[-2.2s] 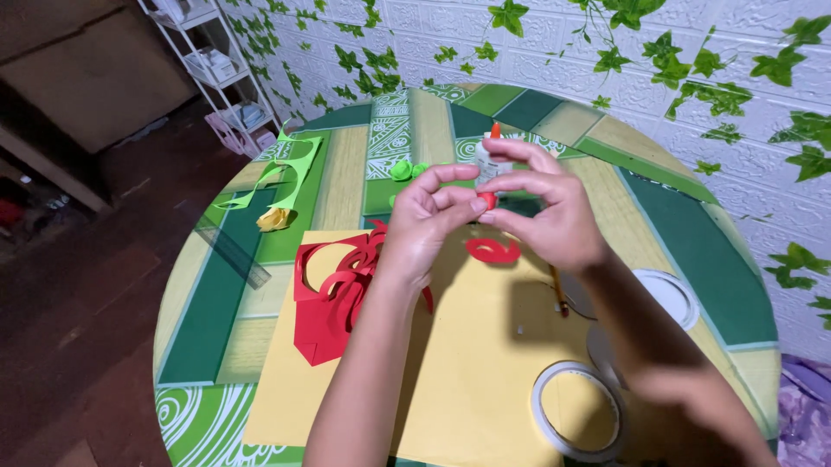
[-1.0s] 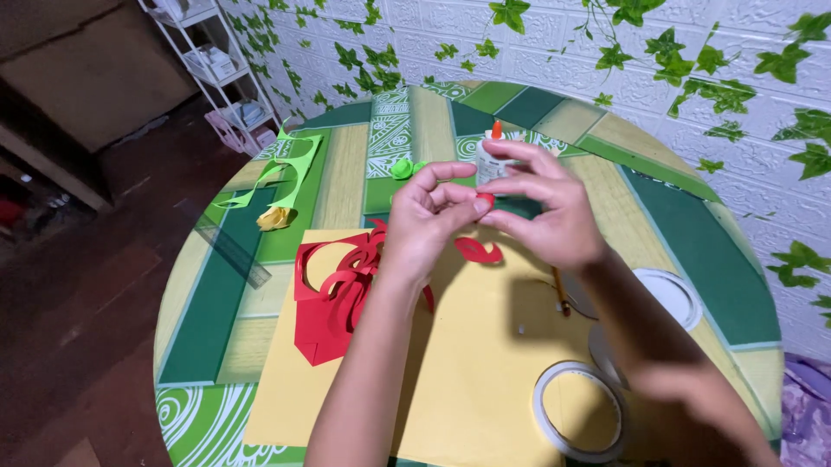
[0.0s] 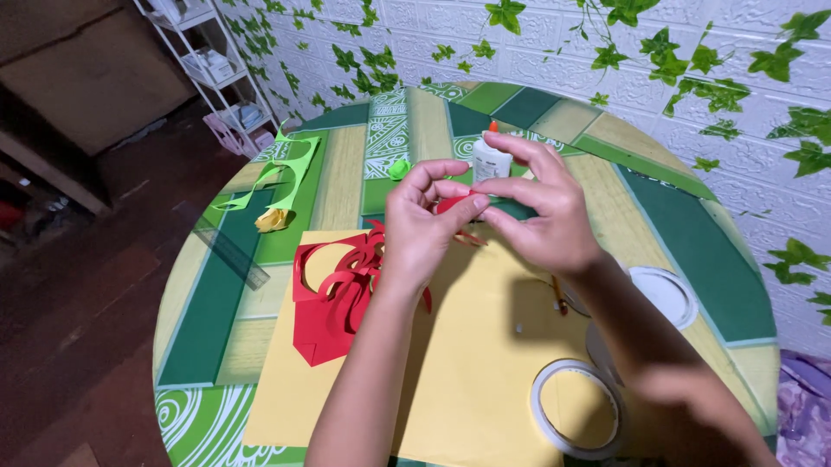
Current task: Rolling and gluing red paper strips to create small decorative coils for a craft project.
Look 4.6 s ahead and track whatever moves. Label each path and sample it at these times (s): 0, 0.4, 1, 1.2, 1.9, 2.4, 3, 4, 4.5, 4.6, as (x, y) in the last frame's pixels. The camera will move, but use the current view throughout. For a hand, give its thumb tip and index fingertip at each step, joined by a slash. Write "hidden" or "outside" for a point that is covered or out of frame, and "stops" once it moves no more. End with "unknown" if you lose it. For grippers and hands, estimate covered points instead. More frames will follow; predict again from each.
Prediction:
red paper spiral coil: (473, 201) (474, 198) (481, 197) (485, 197) (482, 196) (476, 197) (482, 196) (479, 198) (474, 230) (476, 228)
left hand: (485, 200)/(464, 164) (478, 204)/(463, 165) (477, 196)/(463, 173) (478, 197)/(467, 173) (479, 193)/(471, 183) (484, 198)/(467, 181) (478, 196)/(466, 188) (484, 199)/(473, 194) stops

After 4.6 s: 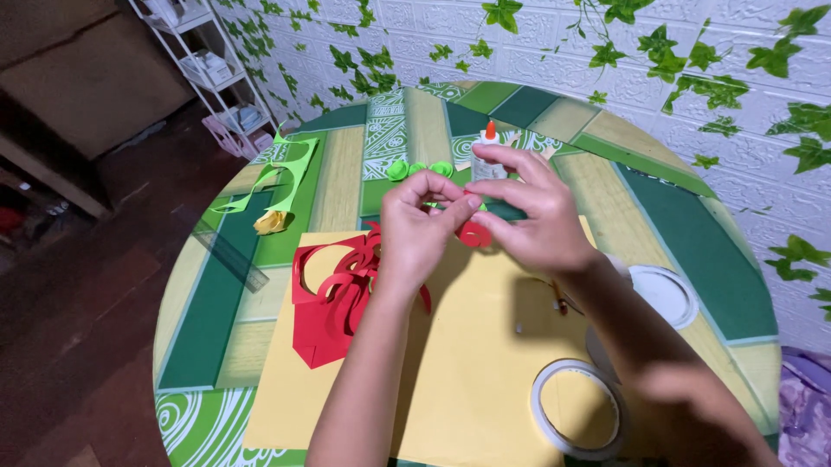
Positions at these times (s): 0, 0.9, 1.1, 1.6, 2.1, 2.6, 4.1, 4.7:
red paper spiral coil: (474, 228) (484, 199) (486, 200) (483, 196) (480, 203) (482, 207) (477, 203) (471, 195)
left hand: (481, 202)/(466, 199) (477, 197)/(470, 192) (478, 200)/(471, 194) (487, 201)/(477, 195) (484, 206)/(468, 200) (480, 209)/(465, 198) (477, 194)/(476, 176) (479, 204)/(476, 175)
right hand: (467, 213)/(468, 189) (477, 204)/(481, 185) (479, 212)/(482, 184) (482, 200)/(483, 186) (472, 216)/(477, 191) (472, 222)/(475, 194) (483, 193)/(484, 182) (480, 187)/(479, 176)

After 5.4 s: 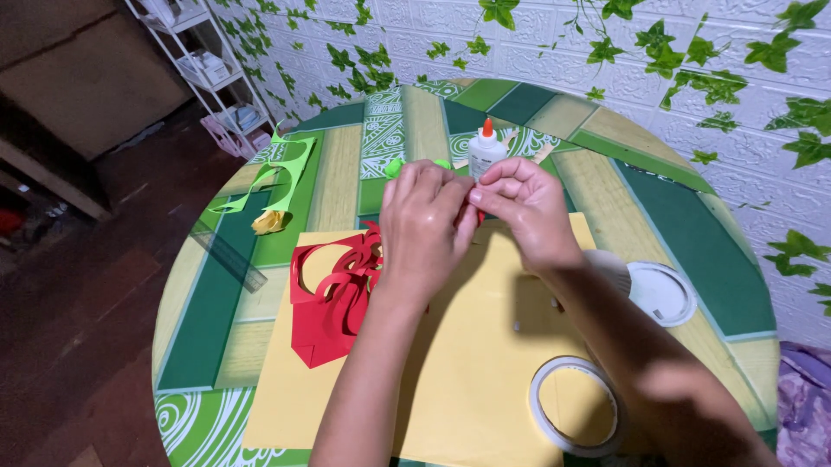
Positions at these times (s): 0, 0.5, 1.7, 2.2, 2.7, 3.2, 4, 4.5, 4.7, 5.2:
red paper spiral coil: (476, 208) (475, 211) (477, 187) (479, 188) (483, 190) (483, 189) (485, 186) (486, 187) (487, 192) (484, 196)
left hand: (472, 202)/(471, 185) (470, 206)/(477, 189) (469, 197)/(464, 182) (467, 195)/(462, 181) (468, 188)/(460, 174) (469, 198)/(465, 182) (474, 193)/(462, 176) (478, 205)/(469, 187) (482, 208)/(471, 193) (487, 215)/(483, 185)
right hand: (472, 195)/(484, 179) (473, 201)/(487, 172) (483, 187)/(479, 168) (475, 203)/(482, 170) (473, 199)/(479, 176) (475, 196)/(480, 173) (479, 197)/(483, 178) (480, 201)/(484, 176) (479, 208)/(481, 179) (481, 209)/(494, 179)

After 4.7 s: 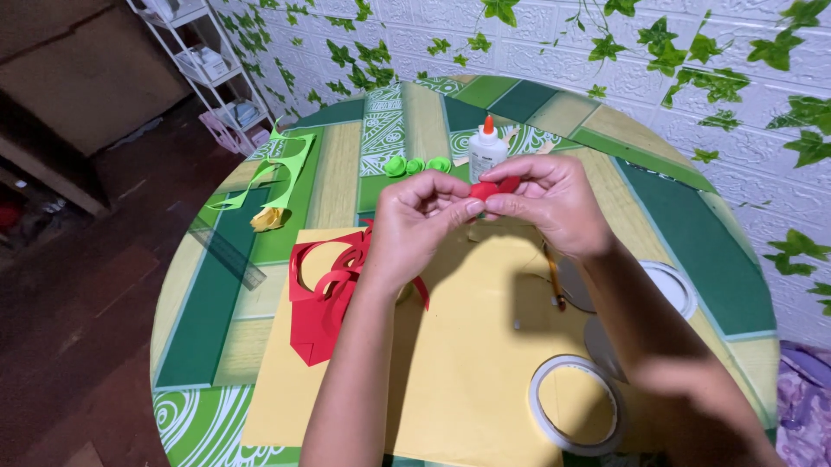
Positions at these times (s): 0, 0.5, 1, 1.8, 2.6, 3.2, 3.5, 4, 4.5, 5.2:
red paper spiral coil: (490, 189) (487, 194) (494, 189) (475, 194) (471, 187) (471, 188) (467, 187) (467, 186) (474, 184) (474, 186)
left hand: (485, 206)/(474, 191) (490, 213)/(486, 183) (476, 183)/(472, 186) (481, 203)/(480, 178) (475, 191)/(467, 168) (460, 190)/(470, 165) (462, 192)/(466, 159) (474, 194)/(464, 173) (468, 191)/(470, 168) (466, 200)/(475, 175)
right hand: (481, 206)/(483, 176) (483, 207)/(496, 177) (485, 200)/(495, 178) (487, 185)/(488, 183) (485, 181)/(478, 170) (481, 196)/(476, 177) (480, 192)/(475, 176) stops

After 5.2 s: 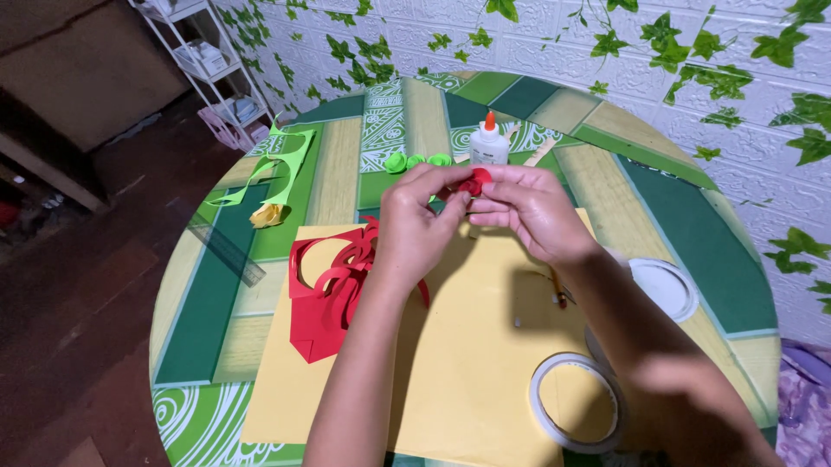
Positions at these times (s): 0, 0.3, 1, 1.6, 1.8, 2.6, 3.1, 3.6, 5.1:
left hand: (466, 198)/(475, 172) (465, 200)/(471, 175) (453, 205)/(463, 178) (462, 199)/(451, 182) (460, 193)/(450, 175) (473, 201)/(472, 177) (463, 200)/(462, 180) (464, 198)/(457, 181) (465, 191)/(452, 178)
right hand: (483, 187)/(467, 172) (477, 194)/(459, 185) (470, 192)/(459, 190) (468, 191)/(461, 184) (467, 190)/(464, 182) (487, 181)/(475, 164) (498, 174)/(488, 161) (493, 170)/(476, 169) (470, 193)/(478, 157)

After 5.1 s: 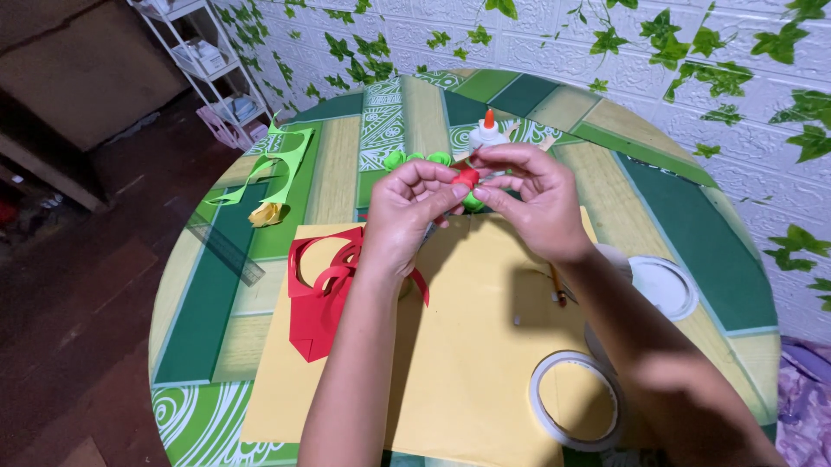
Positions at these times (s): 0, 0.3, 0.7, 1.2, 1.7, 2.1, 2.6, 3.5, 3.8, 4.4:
red paper spiral coil: (465, 179) (462, 175) (466, 178) (470, 180) (472, 173) (467, 184) (476, 185) (472, 189) (469, 189) (477, 192)
left hand: (466, 188)/(453, 176) (465, 183)/(450, 171) (466, 184)/(460, 168) (471, 184)/(467, 169) (477, 187)/(472, 177) (475, 192)/(470, 178) (477, 194)/(477, 176) (485, 198)/(476, 182) (481, 194)/(466, 183) (489, 209)/(476, 185)
right hand: (471, 191)/(479, 155) (467, 189)/(471, 162) (481, 176)/(475, 164) (486, 177)/(476, 166) (482, 183)/(484, 164) (476, 184)/(483, 174) (487, 179)/(491, 169) stops

